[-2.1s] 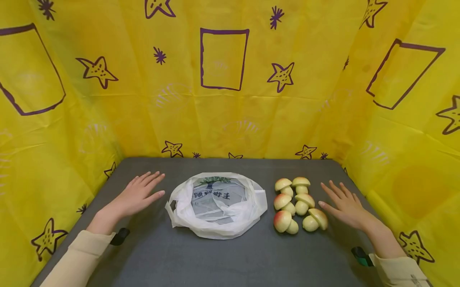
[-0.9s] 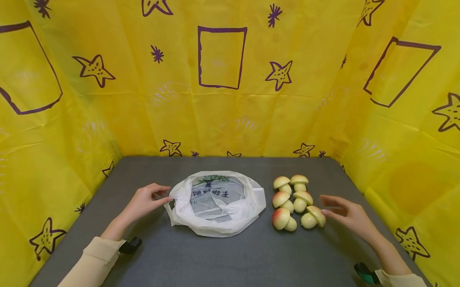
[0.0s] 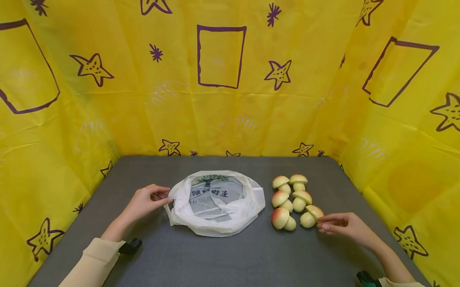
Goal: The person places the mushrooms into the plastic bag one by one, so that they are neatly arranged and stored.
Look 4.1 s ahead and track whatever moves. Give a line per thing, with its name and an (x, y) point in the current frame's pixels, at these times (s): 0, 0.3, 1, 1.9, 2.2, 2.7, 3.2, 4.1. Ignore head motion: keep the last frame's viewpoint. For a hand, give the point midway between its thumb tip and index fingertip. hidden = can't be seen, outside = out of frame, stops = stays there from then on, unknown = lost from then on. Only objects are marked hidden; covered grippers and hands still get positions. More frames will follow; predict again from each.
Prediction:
cream toy mushroom with reddish cap: (311, 217) (312, 216) (314, 215) (313, 214) (313, 214) (314, 214) (315, 213) (315, 205)
right hand: (322, 226) (323, 229) (322, 225) (316, 222) (316, 222) (317, 222) (318, 221) (317, 212)

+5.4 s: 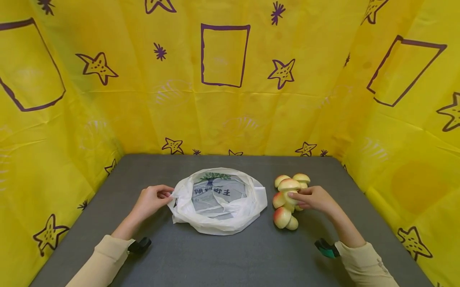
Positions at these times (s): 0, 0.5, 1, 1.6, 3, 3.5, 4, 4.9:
cream toy mushroom with reddish cap: (290, 190) (277, 184) (264, 177) (247, 175) (219, 176) (212, 177) (207, 178) (203, 182)
right hand: (291, 198) (278, 193) (263, 185) (247, 181) (217, 182) (210, 183) (206, 184) (203, 186)

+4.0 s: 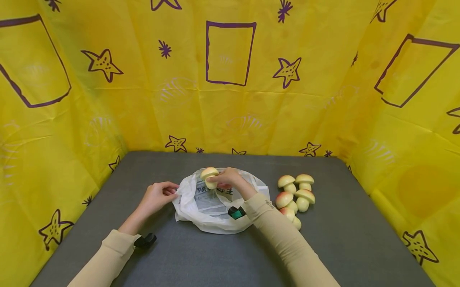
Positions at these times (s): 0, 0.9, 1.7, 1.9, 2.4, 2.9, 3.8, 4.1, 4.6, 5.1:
right hand: (209, 183) (206, 184) (204, 184) (204, 185) (205, 185) (209, 186) (215, 176) (223, 177) (242, 179) (259, 179)

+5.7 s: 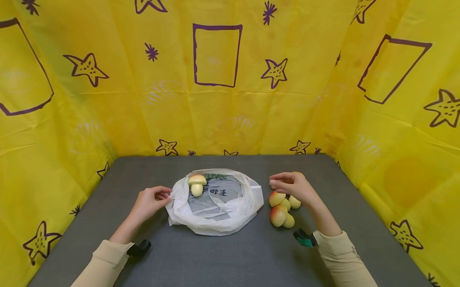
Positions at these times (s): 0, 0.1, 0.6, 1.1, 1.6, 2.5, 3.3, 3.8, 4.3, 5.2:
right hand: (268, 182) (271, 183) (281, 188) (287, 196) (290, 204) (286, 217) (282, 224) (280, 223) stops

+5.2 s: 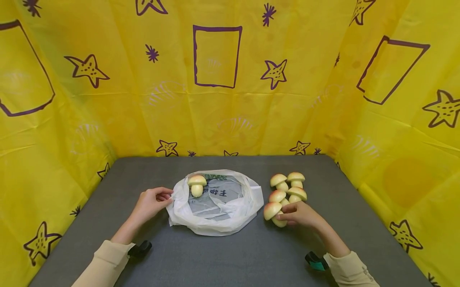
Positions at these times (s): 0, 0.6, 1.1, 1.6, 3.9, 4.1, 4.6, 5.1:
cream toy mushroom with reddish cap: (275, 214) (267, 205) (258, 198) (251, 190) (219, 178) (218, 178) (219, 181) (217, 183)
right hand: (279, 220) (270, 212) (260, 205) (251, 195) (217, 181) (216, 181) (218, 183) (217, 185)

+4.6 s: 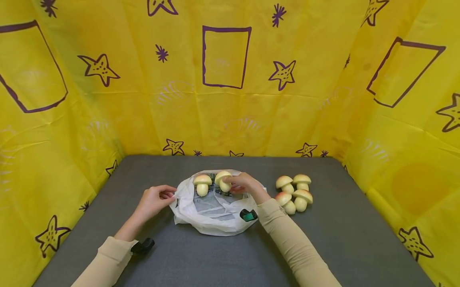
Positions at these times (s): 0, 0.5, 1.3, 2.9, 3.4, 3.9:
right hand: (224, 183) (222, 185) (222, 187) (223, 186) (229, 183) (237, 178)

